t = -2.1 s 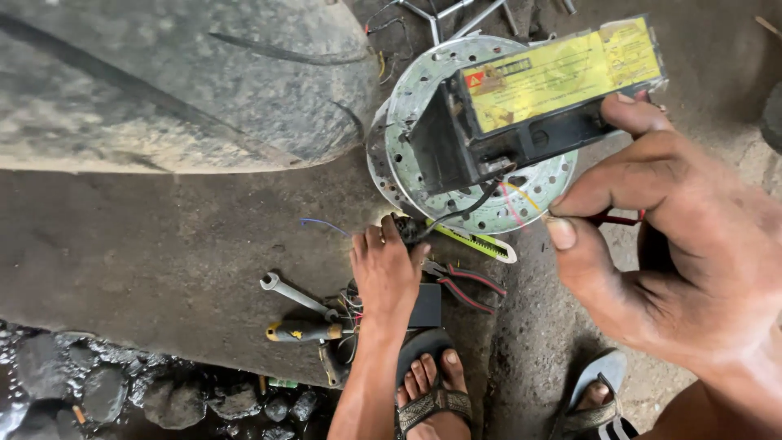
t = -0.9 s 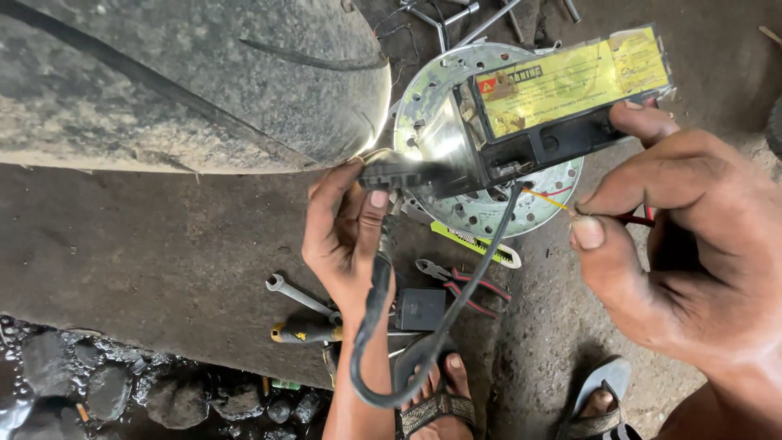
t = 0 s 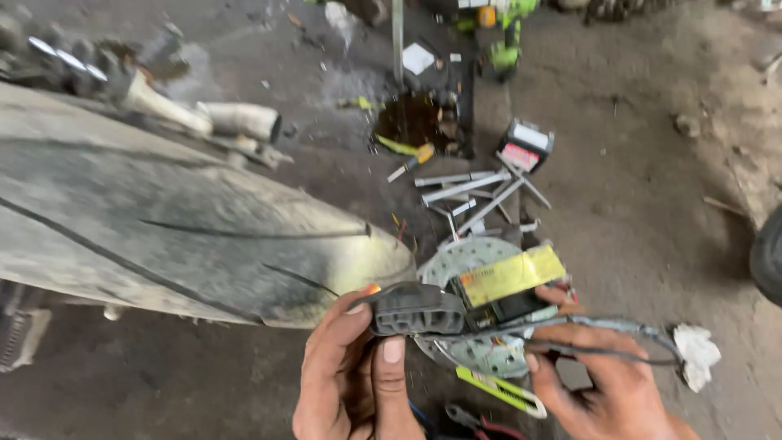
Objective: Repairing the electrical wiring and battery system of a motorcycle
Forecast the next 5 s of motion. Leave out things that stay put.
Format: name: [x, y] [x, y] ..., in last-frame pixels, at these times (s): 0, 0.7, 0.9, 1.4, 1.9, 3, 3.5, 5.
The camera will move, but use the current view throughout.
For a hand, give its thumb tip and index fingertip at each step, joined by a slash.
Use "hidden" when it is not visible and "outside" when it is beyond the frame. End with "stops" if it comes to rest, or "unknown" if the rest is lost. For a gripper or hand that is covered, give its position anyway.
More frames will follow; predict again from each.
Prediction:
black finned LED headlight with cable: [415, 310] [198, 212] [146, 197] [315, 300] [358, 323] [505, 260] [492, 265] [498, 260]
left hand: [392, 339]/[365, 316] [155, 256]/[90, 223] [88, 246]/[46, 154] [322, 328]/[347, 306] [354, 356]/[379, 386] [487, 280]/[477, 229] [475, 288]/[471, 254] [475, 290]/[507, 261]
right hand: [533, 356]/[536, 351] [536, 342]/[544, 350] [535, 336]/[537, 345] [535, 339]/[540, 349] [535, 339]/[542, 352] [535, 356]/[541, 352] [542, 351]/[536, 329] [551, 325]/[547, 314]

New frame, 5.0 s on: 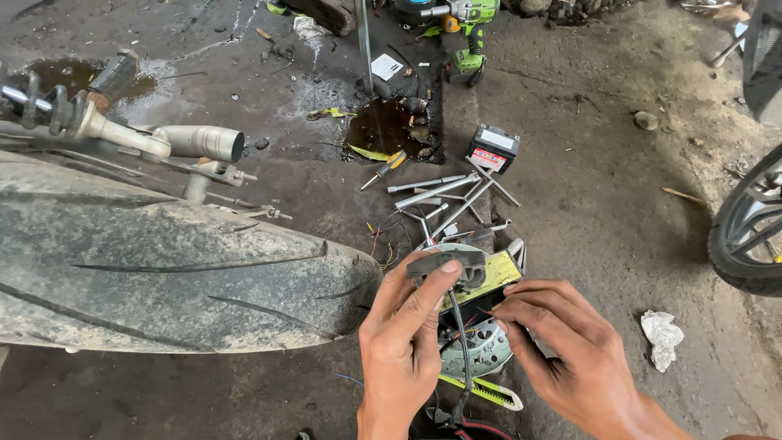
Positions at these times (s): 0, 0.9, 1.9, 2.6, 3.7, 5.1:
black finned LED headlight with cable: [447, 266] [448, 264] [450, 266] [447, 265] [456, 284] [450, 277]
left hand: [428, 295]/[454, 267] [431, 293]/[454, 265] [433, 294]/[458, 265] [431, 289]/[453, 261] [441, 299]/[445, 267] [434, 293]/[423, 256]
right hand: [501, 324]/[498, 313] [497, 327]/[492, 317] [504, 342]/[506, 344] [500, 341]/[506, 341] [538, 343]/[527, 341] [500, 332]/[492, 334]

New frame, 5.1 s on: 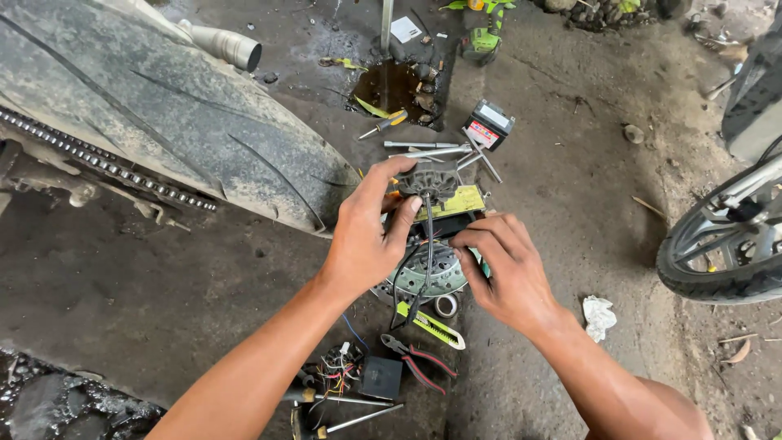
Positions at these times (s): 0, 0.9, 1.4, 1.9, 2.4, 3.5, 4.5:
black finned LED headlight with cable: [429, 183] [433, 183] [433, 188] [434, 197] [439, 203] [431, 204] [430, 193]
left hand: [413, 197]/[410, 161] [417, 196]/[417, 161] [407, 193]/[424, 167] [405, 196]/[430, 174] [402, 198]/[435, 180] [398, 202]/[433, 180] [409, 197]/[418, 170]
right hand: [460, 246]/[453, 243] [466, 255]/[467, 254] [473, 258]/[470, 258] [454, 255]/[455, 253] [454, 256]/[455, 252] [458, 251]/[458, 248] [467, 254]/[469, 262]

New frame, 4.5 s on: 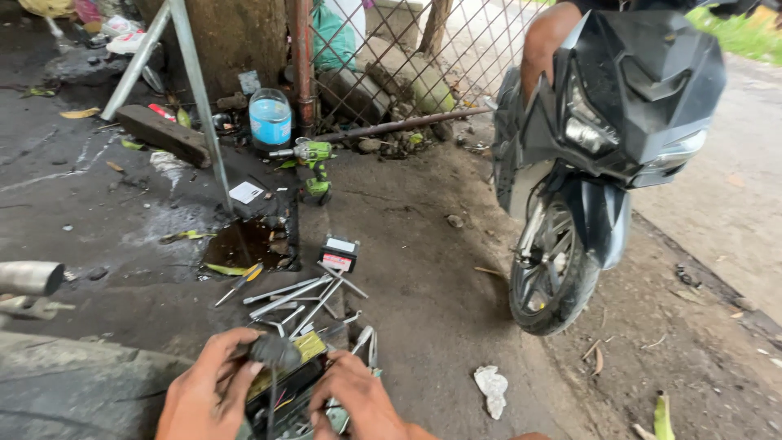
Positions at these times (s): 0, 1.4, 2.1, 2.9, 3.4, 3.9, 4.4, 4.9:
black finned LED headlight with cable: [274, 352] [254, 353] [210, 328] [138, 332] [170, 343] [192, 345] [278, 361] [289, 366]
left hand: [253, 365]/[256, 335] [243, 376]/[236, 349] [198, 352]/[182, 334] [115, 367]/[109, 330] [154, 374]/[141, 339] [179, 379]/[162, 345] [257, 390]/[250, 354] [266, 408]/[255, 357]
right hand: [310, 406]/[317, 412] [300, 406]/[301, 406] [298, 403]/[299, 403] [295, 406]/[296, 402] [295, 407]/[296, 403] [302, 414]/[301, 407] [313, 406]/[315, 352] [331, 402]/[339, 332]

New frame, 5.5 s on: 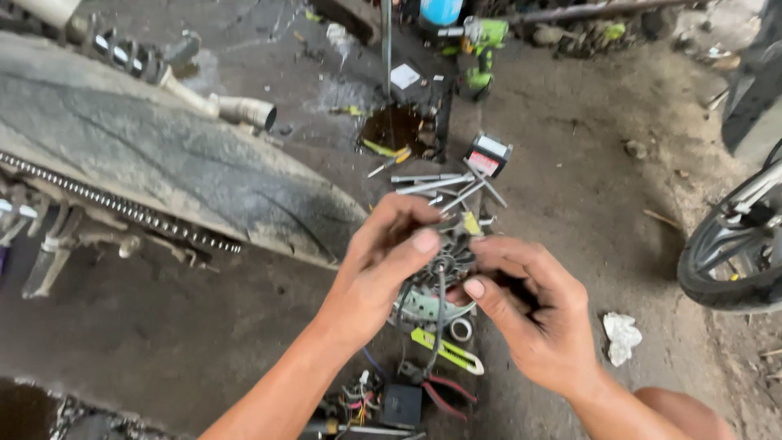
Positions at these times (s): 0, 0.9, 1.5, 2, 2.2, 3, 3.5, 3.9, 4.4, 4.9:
black finned LED headlight with cable: [445, 254] [321, 216] [313, 210] [303, 214] [299, 211] [319, 208] [236, 266] [435, 368] [399, 269] [363, 259]
long screwdriver with black and yellow handle: hidden [327, 431] [347, 414] [370, 395] [414, 368] [474, 313] [501, 299] [489, 283] [474, 265] [461, 247]
left hand: [432, 238]/[435, 228] [317, 201]/[341, 199] [298, 185]/[337, 176] [292, 196]/[326, 182] [290, 196]/[326, 179] [308, 177]/[350, 184] [200, 222]/[286, 252] [448, 324]/[474, 343] [384, 230]/[410, 241] [354, 236]/[381, 221]
right hand: [476, 286]/[477, 252] outside outside [403, 402]/[402, 375] [478, 405]/[467, 359] [523, 367]/[495, 305] [519, 335]/[499, 307] [470, 340]/[464, 289] [453, 277]/[450, 247] [423, 271]/[441, 274]

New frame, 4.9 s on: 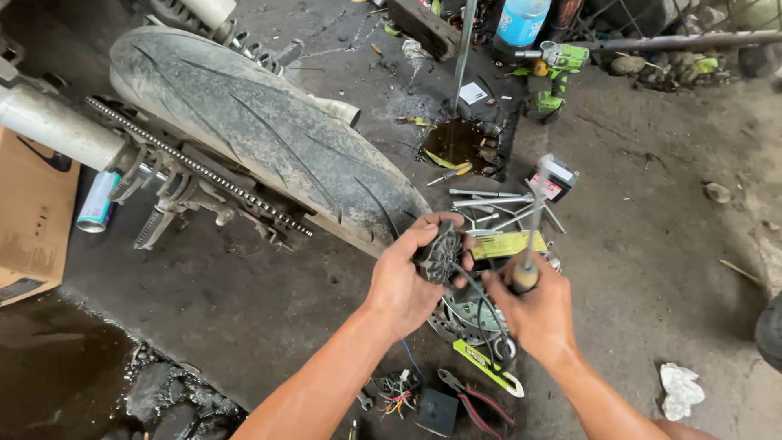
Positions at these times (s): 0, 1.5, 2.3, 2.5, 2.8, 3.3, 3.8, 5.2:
black finned LED headlight with cable: [440, 253] [469, 285] [402, 243] [392, 239] [402, 239] [409, 236] [422, 238] [412, 219]
long screwdriver with black and yellow handle: [528, 259] [518, 265] [493, 328] [497, 339] [493, 345] [497, 352] [518, 367] [500, 335]
left hand: [435, 231]/[460, 221] [470, 294]/[489, 263] [401, 206]/[435, 229] [387, 201]/[426, 230] [401, 214]/[426, 224] [407, 217]/[438, 228] [422, 220]/[452, 233] [404, 208]/[430, 215]
right hand: [487, 276]/[505, 282] [496, 283]/[508, 273] [486, 367]/[490, 350] [502, 383]/[483, 326] [507, 382]/[487, 322] [517, 395]/[486, 329] [565, 397]/[498, 343] [538, 365]/[503, 322]

